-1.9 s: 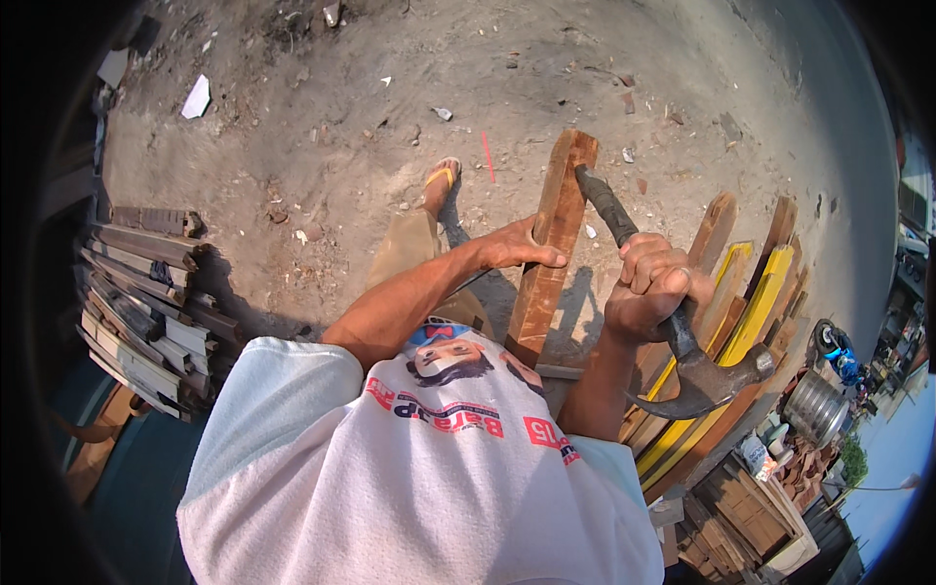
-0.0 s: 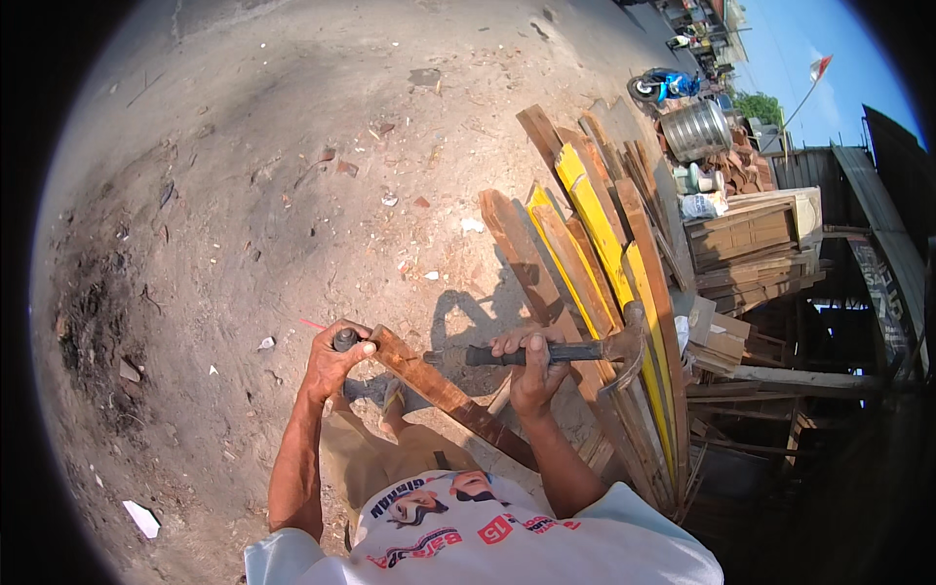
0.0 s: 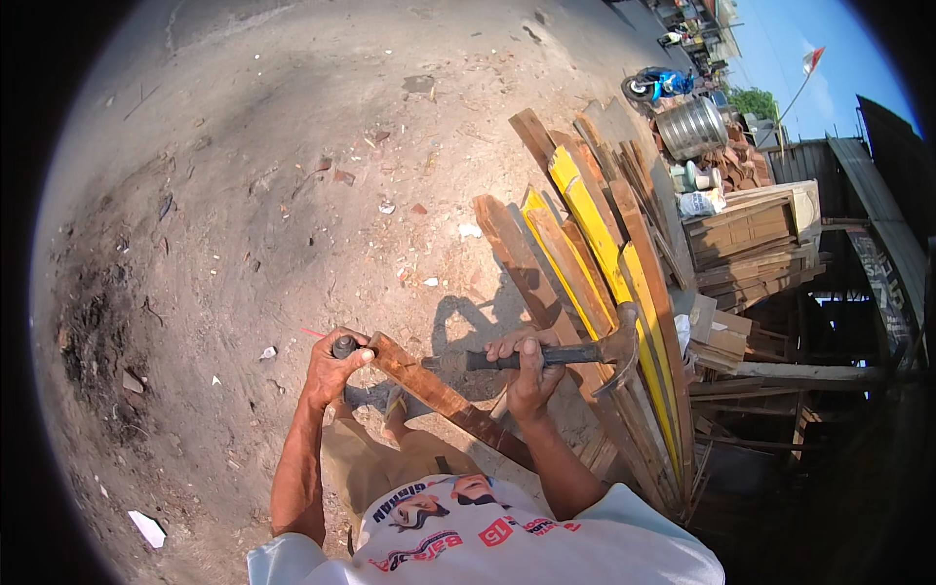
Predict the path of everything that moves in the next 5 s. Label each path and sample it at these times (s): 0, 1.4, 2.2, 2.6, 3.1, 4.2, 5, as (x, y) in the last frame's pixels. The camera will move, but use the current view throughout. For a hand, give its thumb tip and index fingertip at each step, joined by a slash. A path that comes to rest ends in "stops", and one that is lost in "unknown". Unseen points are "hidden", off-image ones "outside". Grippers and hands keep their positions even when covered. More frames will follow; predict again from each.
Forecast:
claw hammer with dark handle: (553, 355) (471, 379) (428, 257) (314, 291) (316, 341) (327, 278) (309, 273)
long reddish-brown wooden beam: (456, 408) (430, 394) (446, 404) (448, 390) (454, 385) (464, 375) (449, 372)
black-handled screwdriver: (344, 347) (353, 379) (370, 367) (394, 375) (400, 376) (411, 372) (409, 369)
left hand: (373, 353)/(365, 344) (355, 347)/(364, 337) (398, 370)/(380, 353) (419, 377)/(382, 358) (422, 378)/(389, 356) (429, 375)/(400, 353) (427, 372)/(388, 353)
right hand: (530, 341)/(523, 345) (466, 353)/(435, 325) (470, 173)/(442, 184) (241, 297)/(274, 289) (262, 372)/(290, 361) (258, 246)/(285, 259) (250, 257)/(269, 260)

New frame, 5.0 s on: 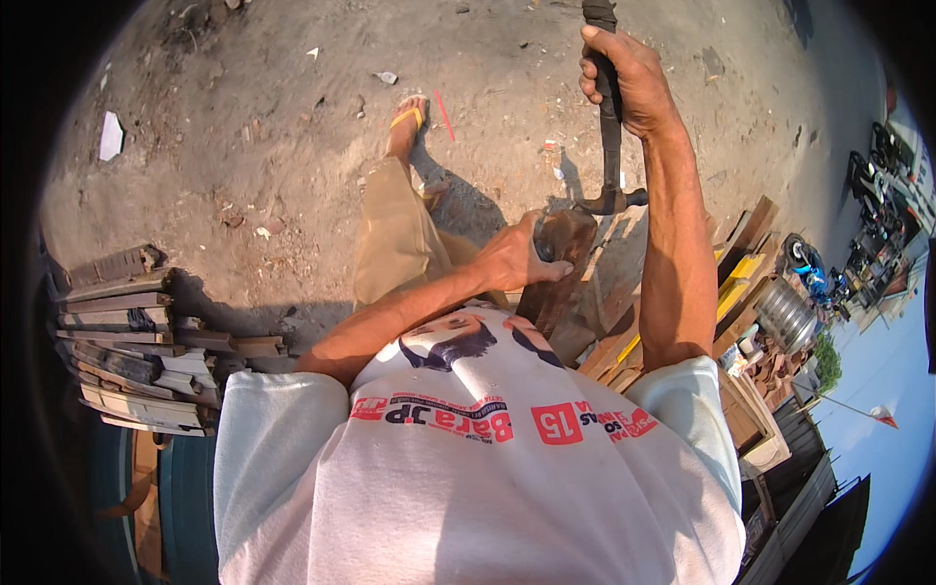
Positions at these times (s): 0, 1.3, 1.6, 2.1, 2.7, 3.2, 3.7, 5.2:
claw hammer with dark handle: (610, 111) (616, 119) (642, 150) (606, 147) (651, 357) (398, 433) (368, 414) (372, 366)
long reddish-brown wooden beam: (553, 278) (537, 284) (547, 280) (546, 291) (540, 437) (540, 437) (506, 435) (485, 422)
black-handled screwdriver: (543, 249) (538, 263) (542, 272) (544, 280) (505, 260) (470, 386) (534, 381) hidden
left hand: (563, 273)/(534, 213) (552, 287)/(536, 239) (558, 300)/(543, 247) (552, 305)/(538, 251) (505, 270)/(494, 248) (460, 378)/(460, 357) (524, 366)/(540, 354) (504, 418)/(520, 415)
right hand: (589, 31)/(583, 51) outside/(612, 18) (656, 24)/(653, 49) (619, 29)/(616, 51) (637, 369)/(640, 364) (405, 421)/(399, 419) (372, 417)/(365, 407) (375, 364)/(372, 360)

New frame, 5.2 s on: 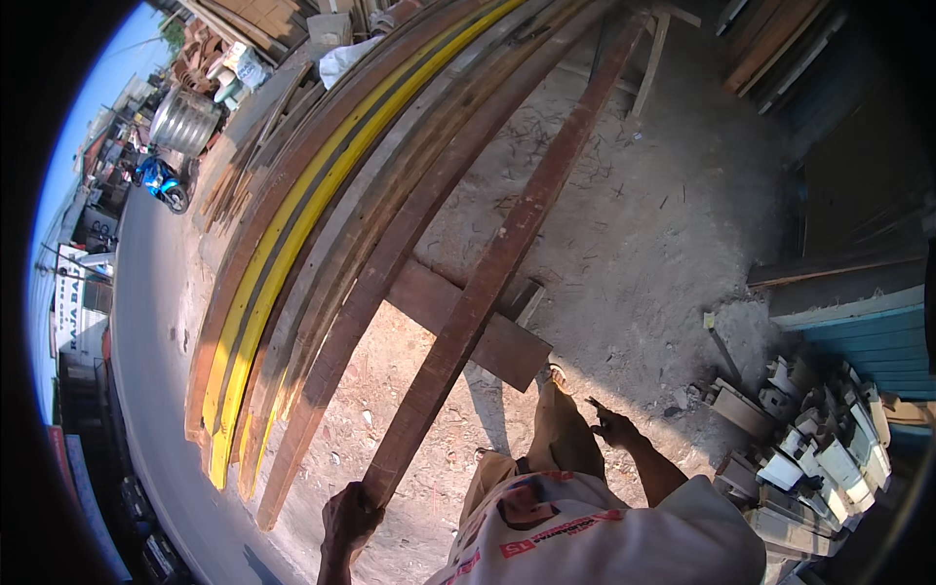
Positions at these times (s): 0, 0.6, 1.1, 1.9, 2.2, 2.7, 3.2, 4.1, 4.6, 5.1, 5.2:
claw hammer with dark handle: (603, 417) (638, 390) (644, 368) (652, 332) (627, 327) (647, 287) (669, 235) (545, 374) (464, 549) (421, 464) (455, 481)
long reddish-brown wooden beam: (505, 256) (528, 283) (536, 274) (536, 274) (536, 274) (536, 274) (536, 274) (488, 281) (499, 260) stops
black-handled screwdriver: hidden hidden (347, 349) (373, 324) (344, 301) (354, 290) (346, 296) stops
left hand: (385, 511)/(367, 500) (448, 395)/(422, 381) (320, 370)/(326, 356) (339, 350)/(348, 341) (319, 310)/(316, 321) (339, 302)/(324, 318) (436, 329)/(425, 326) (411, 465)/(382, 458) stops
right hand: (590, 430)/(598, 417) (635, 403)/(634, 389) (640, 430)/(638, 419) (649, 344)/(645, 335) (641, 337)/(637, 329) (651, 335)/(650, 330) (703, 207)/(690, 213) (556, 419)/(545, 377) (493, 528)/(460, 521) (463, 493)/(459, 464) (473, 482)/(464, 459)

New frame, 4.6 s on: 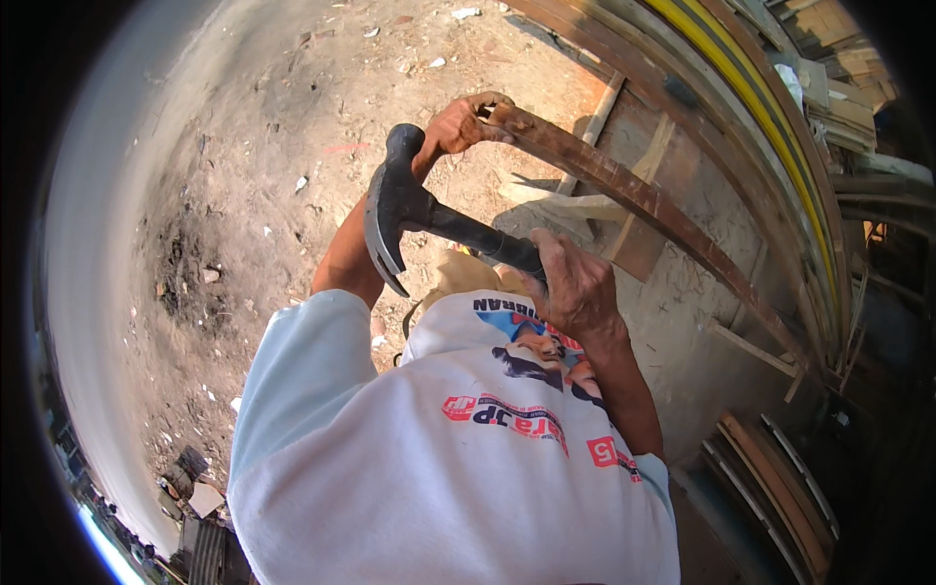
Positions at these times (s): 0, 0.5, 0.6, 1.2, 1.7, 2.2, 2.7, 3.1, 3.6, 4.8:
claw hammer with dark handle: (468, 231) (615, 181) (552, 205) (581, 178) (596, 189) (584, 195) (594, 179) (857, 276) (879, 261) (853, 303)
long reddish-brown wooden beam: (661, 214) (668, 216) (665, 212) (662, 211) (672, 213) (669, 208) (668, 206) (645, 189) (637, 187) (642, 195)
left hand: (499, 135)/(507, 109) (511, 140)/(509, 108) (512, 139)/(509, 107) (514, 138)/(507, 102) (517, 143)/(511, 102) (517, 137)/(511, 100) (519, 138)/(512, 97) (514, 142)/(508, 105) stops
right hand: (525, 266)/(542, 228) (585, 229)/(606, 219) (568, 230)/(593, 218) (579, 214)/(596, 218) (597, 205)/(607, 217) (584, 218)/(602, 212) (606, 220)/(619, 216) (890, 314)/(846, 216) (924, 294)/(887, 229) (871, 301)/(837, 264)

